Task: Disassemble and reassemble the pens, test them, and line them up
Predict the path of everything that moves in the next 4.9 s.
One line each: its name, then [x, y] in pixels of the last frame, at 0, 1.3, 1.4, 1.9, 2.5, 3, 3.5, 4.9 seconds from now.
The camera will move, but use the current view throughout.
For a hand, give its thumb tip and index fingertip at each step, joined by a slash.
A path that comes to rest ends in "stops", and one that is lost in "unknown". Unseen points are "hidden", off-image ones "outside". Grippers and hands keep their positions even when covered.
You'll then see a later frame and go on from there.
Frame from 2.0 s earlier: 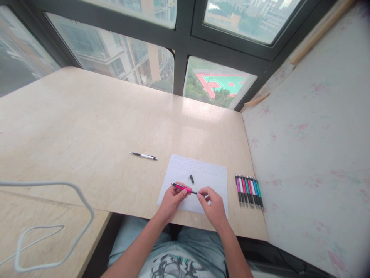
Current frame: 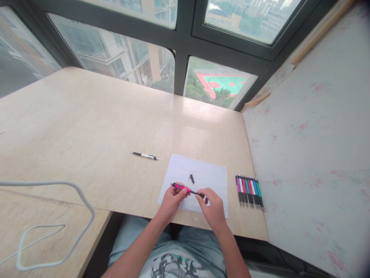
black rubber pen grip: [192, 178] [192, 178] [192, 178] [192, 178] [192, 178] [192, 178] [192, 178] [207, 196]
right hand: [198, 195]/[196, 195] [197, 192]/[198, 201] [197, 194]/[197, 195] [199, 193]/[198, 201] [199, 192]/[199, 202] [198, 192]/[199, 208] [195, 182]/[195, 180] [209, 197]/[208, 196]

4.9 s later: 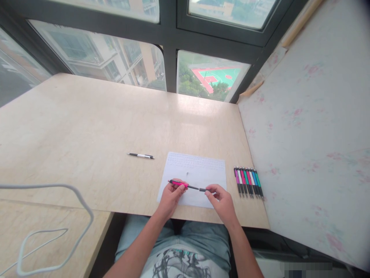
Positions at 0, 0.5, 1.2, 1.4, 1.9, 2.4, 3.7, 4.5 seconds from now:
black rubber pen grip: [203, 190] [192, 188] stops
silver pen tip cone: [187, 174] [187, 174] [190, 172] [194, 175] [204, 190] [199, 188] stops
right hand: [207, 191]/[206, 190] [197, 184]/[193, 187] [192, 174]/[188, 176] [195, 177]/[193, 176] [206, 190]/[206, 188] [199, 188]/[198, 190] [200, 185]/[199, 198] [199, 187]/[198, 197]

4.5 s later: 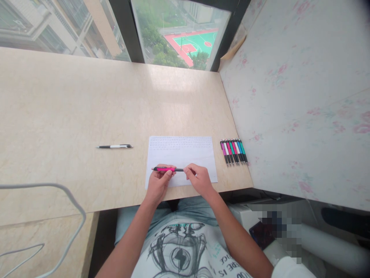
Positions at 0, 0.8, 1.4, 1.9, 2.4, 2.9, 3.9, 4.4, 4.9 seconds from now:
pink pen: [165, 169] [173, 167] [205, 160] [200, 159] [205, 158] [203, 157] [203, 157] [205, 151] [197, 153]
black rubber pen grip: [179, 170] [177, 175] [195, 164] [192, 168] [198, 166] [196, 166] [196, 165] [198, 158] hidden
silver pen tip cone: [185, 170] [187, 169] [188, 168] [187, 173] [193, 172] [192, 171] [192, 170] [191, 162] [182, 149]
left hand: [171, 171]/[169, 168] [173, 170]/[170, 160] [171, 169]/[172, 165] [171, 169]/[171, 166] [161, 167]/[166, 163] [168, 171]/[172, 164] stops
right hand: [185, 169]/[186, 178] [177, 181]/[175, 178] [192, 167]/[193, 164] [192, 163]/[209, 145] [200, 160]/[214, 144] [198, 158]/[211, 144] [198, 158]/[212, 144] [193, 158]/[199, 151] [185, 145]/[185, 153]

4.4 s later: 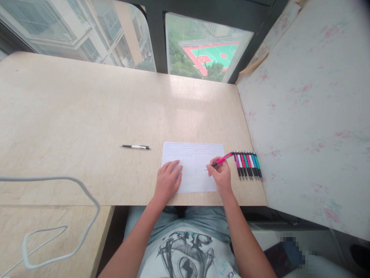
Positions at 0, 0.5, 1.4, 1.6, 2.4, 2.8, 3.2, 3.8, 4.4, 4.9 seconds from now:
pink pen: [220, 161] [212, 161] [208, 161] [209, 161] stops
silver pen tip cone: [206, 169] [198, 156] hidden hidden hidden hidden hidden hidden hidden hidden
right hand: [208, 166]/[214, 159] [200, 152]/[200, 159] stops

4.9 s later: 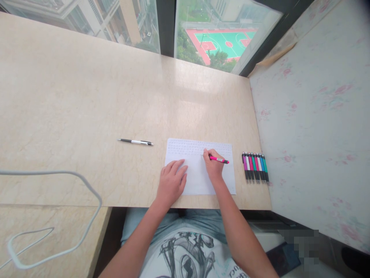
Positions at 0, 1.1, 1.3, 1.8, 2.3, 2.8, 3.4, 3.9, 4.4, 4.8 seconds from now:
pink pen: [216, 159] [219, 157] [220, 161] [229, 165] [233, 164] [235, 165] [235, 164] [241, 163] [242, 164] [243, 166]
black rubber pen grip: hidden [215, 169] [218, 174] [227, 177] [236, 176] [244, 175] stops
silver pen tip cone: hidden [214, 176] [216, 181] [226, 183] [236, 183] [244, 182] stops
right hand: [206, 150]/[208, 160] [214, 154]/[221, 144] [216, 159]/[222, 147] [225, 160]/[219, 157] [230, 165]/[232, 160] [240, 172]/[240, 170] [234, 170]/[235, 173] [244, 171]/[243, 173] [244, 171]/[243, 173] [213, 177]/[210, 178]

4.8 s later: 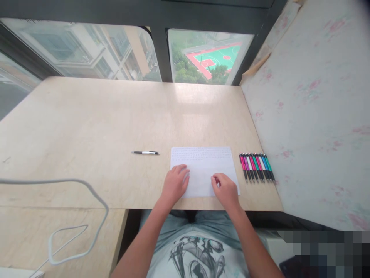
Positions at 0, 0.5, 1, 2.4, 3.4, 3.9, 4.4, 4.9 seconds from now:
white pen with black grip: [146, 153] [148, 154] [156, 166] [189, 182] [189, 195] [185, 195] [178, 193] [179, 179]
silver pen tip cone: [132, 152] hidden hidden [204, 186] [208, 197] [209, 196] [201, 174] [198, 168]
left hand: [187, 176]/[190, 172] [147, 156]/[149, 153] [158, 169]/[158, 169] [195, 182]/[199, 183] [196, 194]/[198, 192] [193, 195]/[194, 191] [186, 191]/[188, 188] [186, 178]/[188, 177]
right hand: [215, 179]/[213, 180] [208, 183]/[206, 186] [211, 181]/[208, 182] [204, 183]/[208, 194] [210, 192]/[207, 203] [209, 196]/[207, 194] [202, 174]/[199, 175] [195, 163]/[191, 162]

